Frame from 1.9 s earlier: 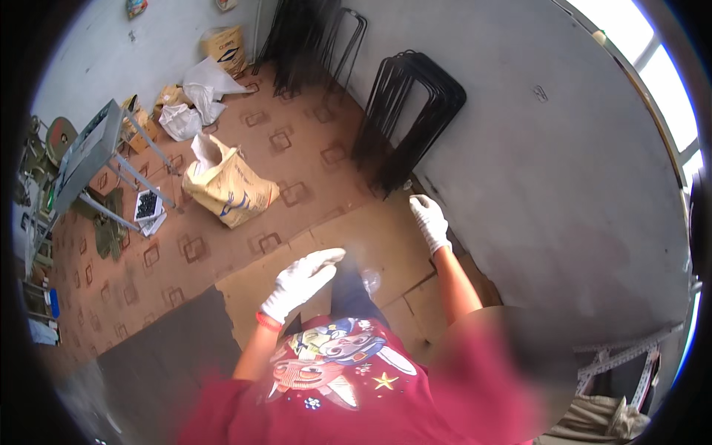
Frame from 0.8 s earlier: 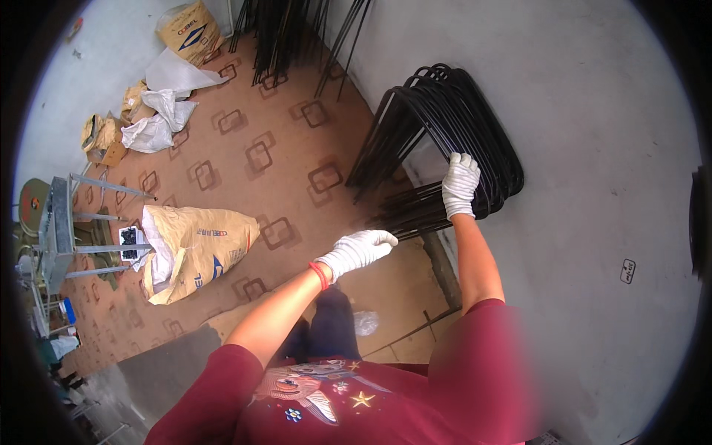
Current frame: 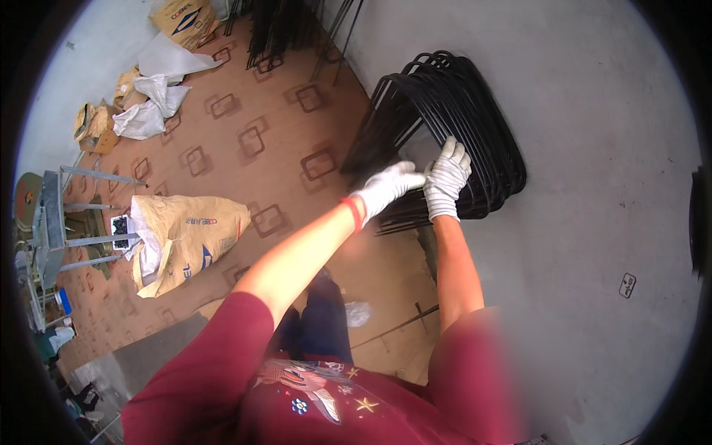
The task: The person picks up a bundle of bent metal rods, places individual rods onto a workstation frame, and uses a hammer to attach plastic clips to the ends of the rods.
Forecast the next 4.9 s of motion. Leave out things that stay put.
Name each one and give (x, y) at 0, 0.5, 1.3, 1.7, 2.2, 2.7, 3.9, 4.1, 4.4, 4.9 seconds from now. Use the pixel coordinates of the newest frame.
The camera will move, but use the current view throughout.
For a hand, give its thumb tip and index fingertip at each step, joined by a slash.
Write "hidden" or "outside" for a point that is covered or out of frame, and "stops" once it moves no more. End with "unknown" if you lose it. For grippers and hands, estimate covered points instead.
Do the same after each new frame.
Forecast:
bundle of bent black metal rods: (423, 122) (416, 124) (408, 147) (385, 156) (369, 164) (358, 176) (349, 190) (353, 187) (337, 194) (250, 257)
left hand: (420, 178)/(415, 168) (438, 125)/(440, 131) (420, 163)/(426, 152) (398, 169)/(398, 159) (383, 173)/(384, 170) (370, 184)/(376, 179) (354, 184)/(371, 177) (355, 182)/(374, 174) (321, 189)/(357, 174) (215, 245)/(257, 215)
right hand: (437, 161)/(453, 138) (438, 164)/(449, 149) (435, 187)/(447, 167) (421, 196)/(435, 174) (403, 204)/(416, 186) (387, 207)/(389, 205) (472, 162)/(474, 155) (439, 173)/(448, 170) (368, 236)/(366, 226) (320, 316)/(297, 297)

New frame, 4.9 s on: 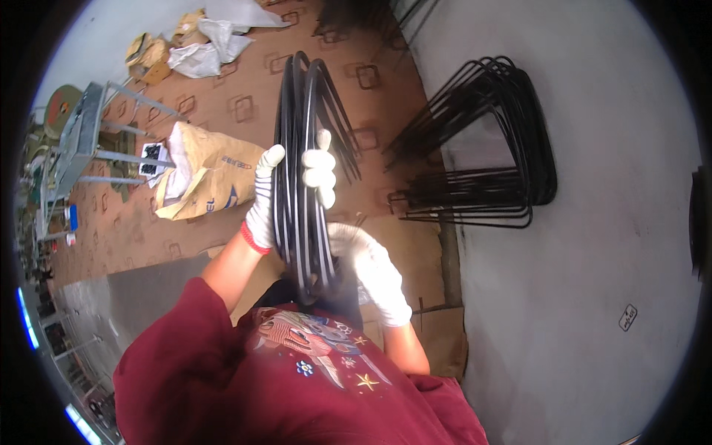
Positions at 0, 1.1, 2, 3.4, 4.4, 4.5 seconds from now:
bundle of bent black metal rods: (303, 172) (114, 392) (83, 343) (99, 317) (84, 311) (80, 307)
left hand: (276, 148)/(324, 136) outside/(144, 441) (92, 370)/(96, 365) (98, 304)/(102, 304) (78, 338)/(80, 339) (77, 342)/(80, 342)
right hand: (349, 249)/(330, 228) (92, 307)/(85, 318) (65, 291)/(65, 305) (94, 320)/(98, 325) (90, 274)/(91, 278) (85, 265)/(85, 267)

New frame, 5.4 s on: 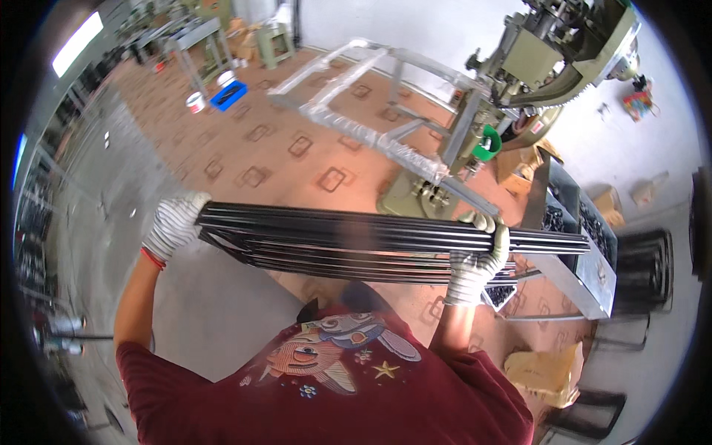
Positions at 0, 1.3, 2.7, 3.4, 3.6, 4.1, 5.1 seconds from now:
bundle of bent black metal rods: (356, 236) (383, 113) (367, 106) (406, 141) (403, 137) (395, 121) (422, 136)
left hand: (199, 219)/(207, 199) (303, 91)/(325, 74) (288, 65)/(292, 81) (272, 77)/(285, 71) (282, 83)/(286, 71) (354, 100)/(361, 83) (409, 104)/(409, 105)
right hand: (506, 227)/(500, 225) (463, 151)/(459, 148) (496, 167)/(509, 169) (555, 209)/(542, 204) (552, 209)/(542, 204) (496, 166)/(509, 159) (495, 157)/(498, 160)

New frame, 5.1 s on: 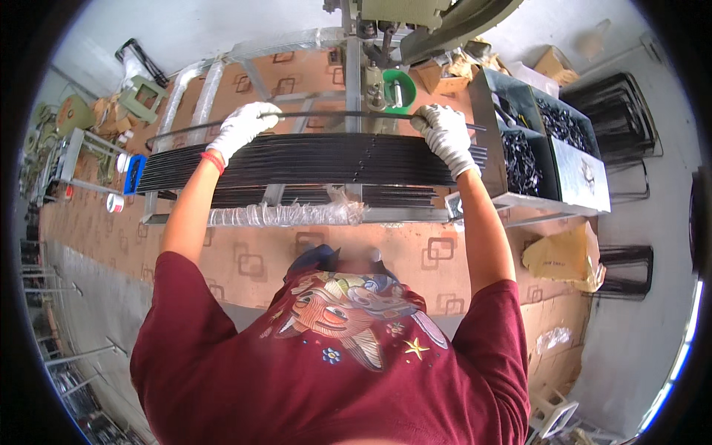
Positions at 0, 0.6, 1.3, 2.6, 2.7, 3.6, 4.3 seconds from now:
bundle of bent black metal rods: (317, 164) (317, 164) (317, 164) (299, 171) (300, 172) (321, 198) (319, 193)
single bent black metal rod: (328, 113) (327, 85) (324, 86) (316, 91) stops
left hand: (275, 118)/(277, 116) (289, 85)/(291, 84) (293, 85)/(295, 83) (246, 146)/(244, 141) (245, 147)/(243, 141) (257, 164)/(259, 149) (437, 199)/(441, 162)
right hand: (414, 120)/(420, 118) (422, 88)/(425, 85) (426, 91)/(430, 90) (424, 128)/(431, 129) (422, 132)/(432, 137) (396, 186)/(412, 157) (505, 109)/(513, 114)

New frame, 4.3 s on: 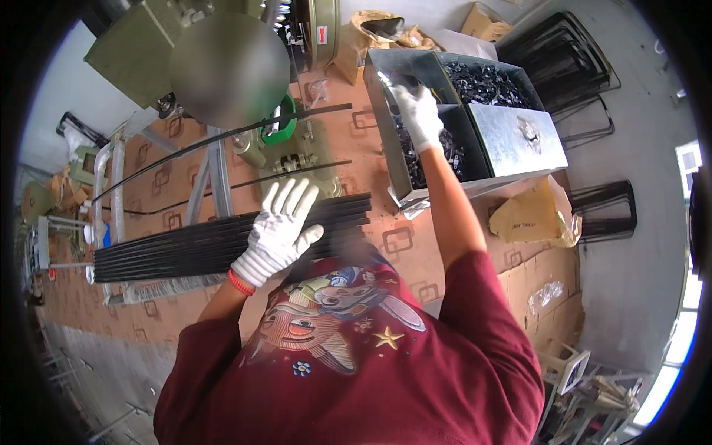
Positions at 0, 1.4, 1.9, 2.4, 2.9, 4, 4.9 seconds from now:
hammer with yellow tip and black handle: (405, 87) (497, 144) (482, 142) (464, 138) (415, 114) (369, 82) (411, 159)
small black plastic clip: hidden hidden (429, 119) (434, 118) (388, 116) (357, 99) (359, 101)
left hand: (320, 229)/(314, 188) (420, 135)/(426, 128) (432, 126)/(434, 120) (419, 137)/(420, 126) (381, 125)/(379, 115) (348, 110)/(342, 102) (353, 112)/(344, 105)
right hand: (393, 93)/(409, 94) (479, 149)/(476, 141) (462, 144)/(462, 134) (444, 136)/(441, 124) (392, 125)/(392, 108) (359, 107)/(356, 95) (410, 156)/(403, 168)

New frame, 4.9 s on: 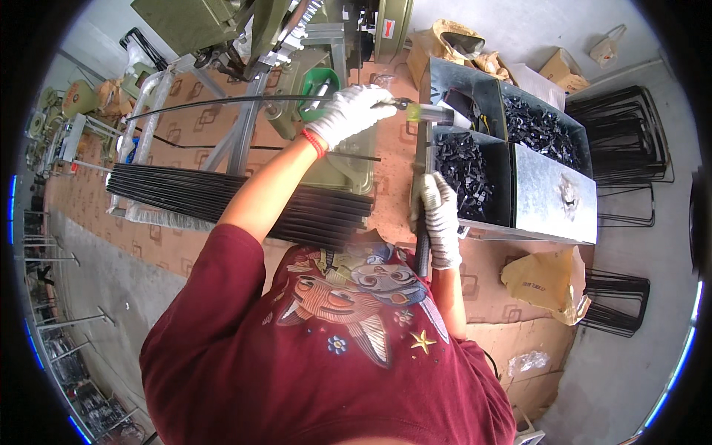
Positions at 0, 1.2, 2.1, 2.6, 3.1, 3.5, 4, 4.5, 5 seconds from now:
hammer with yellow tip and black handle: (428, 178) (419, 179) (430, 182) (429, 186) (402, 177) (412, 174) (451, 188) (448, 183) (448, 183)
small black plastic clip: (400, 103) (402, 110) (401, 110) (401, 109) (400, 111) (396, 108) (389, 107) (381, 106) (368, 110)
square sheet metal lid: (555, 195) (555, 195) (555, 195) (555, 195) (555, 195) (555, 195) (555, 195) (550, 204) (547, 153)
left hand: (390, 112)/(385, 103) (396, 118)/(396, 100) (392, 120)/(390, 102) (349, 107)/(343, 101) (352, 108)/(345, 102) (351, 107)/(346, 101) (347, 105)/(341, 100) (345, 108)/(342, 97) (334, 114)/(336, 96)
right hand: (429, 175)/(419, 185) (423, 176)/(411, 180) (433, 179)/(421, 172) (436, 183)/(427, 178) (422, 183)/(419, 179) (421, 174)/(411, 170) (448, 177)/(440, 183) (565, 191)/(572, 194) (566, 144)/(571, 149)

